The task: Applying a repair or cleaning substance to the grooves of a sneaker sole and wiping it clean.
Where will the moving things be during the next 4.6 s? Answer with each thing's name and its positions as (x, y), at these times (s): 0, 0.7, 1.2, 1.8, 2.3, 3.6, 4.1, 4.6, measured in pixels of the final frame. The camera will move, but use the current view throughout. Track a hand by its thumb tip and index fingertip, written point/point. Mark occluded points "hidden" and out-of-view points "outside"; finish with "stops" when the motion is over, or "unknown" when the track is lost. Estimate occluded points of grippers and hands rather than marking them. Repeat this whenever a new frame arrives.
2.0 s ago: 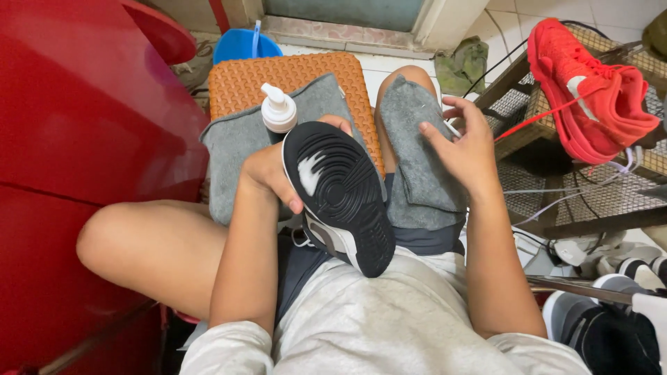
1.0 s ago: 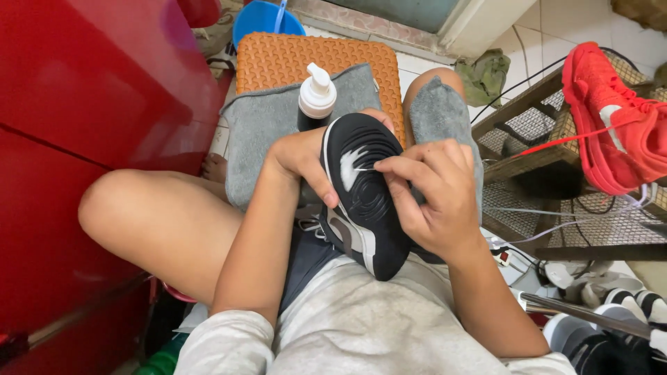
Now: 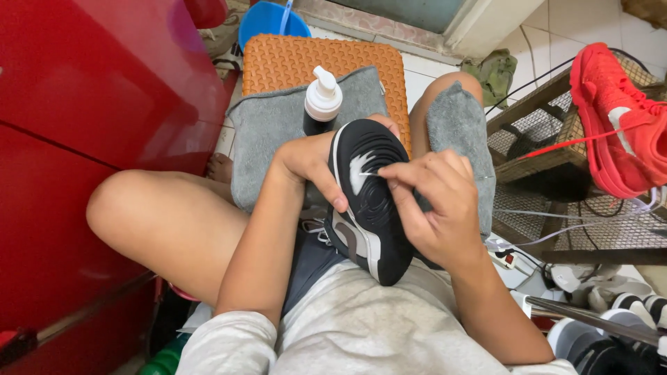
black and grey sneaker: (371, 200) (374, 200) (374, 201) (373, 204) (368, 205) (361, 208) (362, 210) (357, 206)
thin white-handled pick tool: (375, 174) (382, 178) (398, 166) (380, 176) (373, 183) (370, 202) (371, 199) (365, 201)
left hand: (345, 211)/(402, 136) (353, 207)/(404, 135) (347, 209)/(401, 138) (350, 212)/(409, 139) (341, 214)/(397, 141) (341, 222)/(395, 145) (343, 222)/(395, 147) (332, 218)/(384, 149)
right hand: (391, 175)/(379, 172) (399, 178)/(387, 176) (413, 167)/(404, 165) (399, 178)/(386, 176) (394, 189)/(381, 185) (379, 209)/(367, 197) (383, 208)/(371, 197) (378, 214)/(367, 201)

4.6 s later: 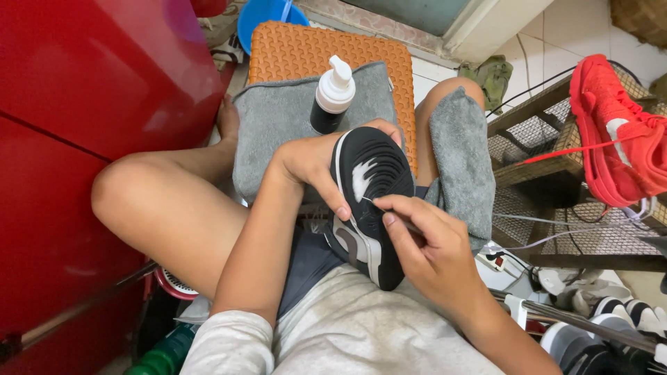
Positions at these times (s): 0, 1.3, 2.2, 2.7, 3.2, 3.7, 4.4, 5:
black and grey sneaker: (369, 208) (372, 197) (415, 185) (478, 175) (487, 162) (496, 163) (409, 203) (387, 199)
thin white-handled pick tool: (376, 203) (418, 192) hidden hidden hidden hidden (448, 185) (433, 186)
bunch of white shoelaces: (318, 232) (318, 232) hidden hidden hidden (386, 111) (375, 94) (375, 94)
left hand: (343, 220)/(398, 152) (377, 214)/(388, 157) (354, 230)/(362, 218) (337, 226)/(340, 218) unknown
right hand: (389, 217)/(378, 204) (374, 227)/(432, 145) (434, 196)/(462, 127) (523, 175)/(539, 180) (514, 175)/(558, 118) (521, 176)/(566, 122) (409, 230)/(450, 142) (425, 188)/(424, 178)

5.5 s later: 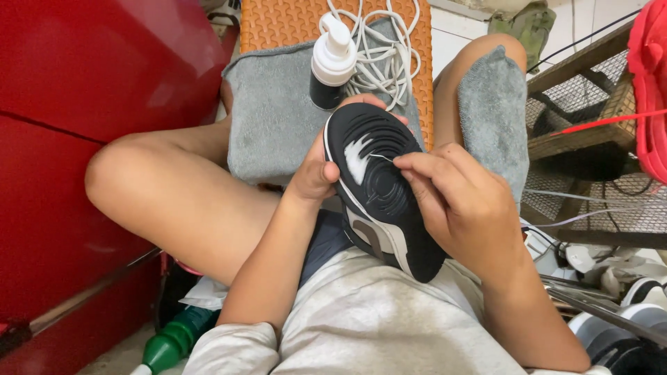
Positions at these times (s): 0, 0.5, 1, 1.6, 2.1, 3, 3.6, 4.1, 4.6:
black and grey sneaker: (382, 193) (380, 191) (369, 192) (373, 194) (370, 194) (372, 195) (373, 196) (370, 196) (376, 195)
thin white-handled pick tool: (390, 159) (389, 157) (371, 176) (376, 175) (373, 181) (375, 173) (373, 180) (371, 180) (385, 158)
right hand: (407, 172)/(399, 162) (411, 168)/(400, 160) (397, 178)/(386, 172) (395, 186)/(383, 181) (395, 188)/(383, 184) (394, 185)/(381, 180) (396, 180)/(386, 177) (394, 179)/(384, 176) (404, 168)/(395, 163)

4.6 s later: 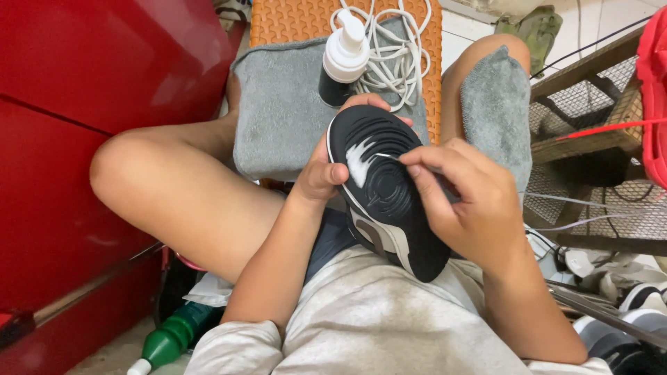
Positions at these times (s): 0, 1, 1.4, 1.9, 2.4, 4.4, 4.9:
thin white-handled pick tool: (395, 157) (379, 176) (373, 187) (389, 160) (385, 160) (376, 168) (389, 155)
right hand: (414, 168)/(405, 163) (401, 181)/(388, 177) (395, 188)/(384, 182) (408, 172)/(396, 168) (404, 172)/(393, 165) (396, 180)/(385, 172) (408, 170)/(398, 162)

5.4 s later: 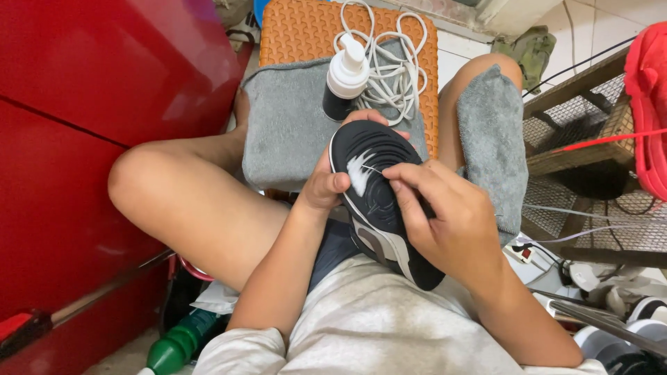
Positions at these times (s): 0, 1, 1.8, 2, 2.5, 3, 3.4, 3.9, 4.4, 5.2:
black and grey sneaker: (380, 205) (386, 208) (383, 205) (384, 207) (395, 209) (394, 205) (409, 208) (411, 207) (400, 209) (399, 211)
thin white-handled pick tool: (378, 171) (392, 160) (382, 159) (419, 188) (438, 75) (422, 92) stops
small grey microfiber cloth: (492, 139) (492, 139) (492, 139) (492, 139) (492, 139) (486, 149) (523, 164) (510, 175) (467, 184) (460, 195)
left hand: (349, 184)/(387, 125) (349, 186)/(383, 126) (347, 182)/(381, 122) (343, 182)/(379, 121) (352, 191)/(393, 126) (344, 194)/(391, 131) (359, 200)/(407, 135) (355, 202)/(407, 138) (353, 195)/(401, 126) (358, 197)/(402, 125)
right hand: (403, 181)/(392, 173) (406, 174)/(397, 166) (396, 177)/(386, 167) (405, 180)/(393, 173) (436, 80)/(423, 49) (493, 90)/(527, 61) (551, 126)/(565, 147) (500, 145)/(524, 124) (413, 169)/(425, 129) (415, 169)/(430, 158)

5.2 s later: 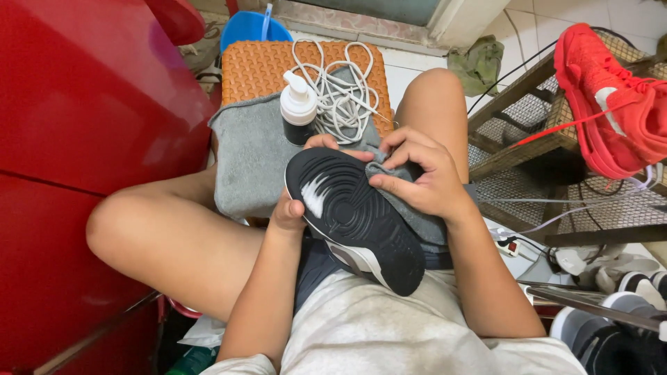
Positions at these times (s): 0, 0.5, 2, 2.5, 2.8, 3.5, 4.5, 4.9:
small grey microfiber cloth: (412, 198) (411, 192) (449, 193) (462, 203) (413, 199) (390, 188) (379, 186) (386, 182)
left hand: (311, 212)/(347, 143) (315, 214)/(349, 143) (317, 211)/(346, 139) (317, 213)/(347, 139) (322, 208)/(349, 136) (317, 201)/(339, 132) (325, 200)/(338, 133) (326, 201)/(341, 140)
right hand: (370, 180)/(382, 168) (376, 162)/(390, 156) (515, 188)/(522, 172) (458, 143)/(462, 124) (408, 167)/(385, 137) (351, 188)/(353, 170) (341, 188)/(357, 190) (345, 188)/(364, 197)

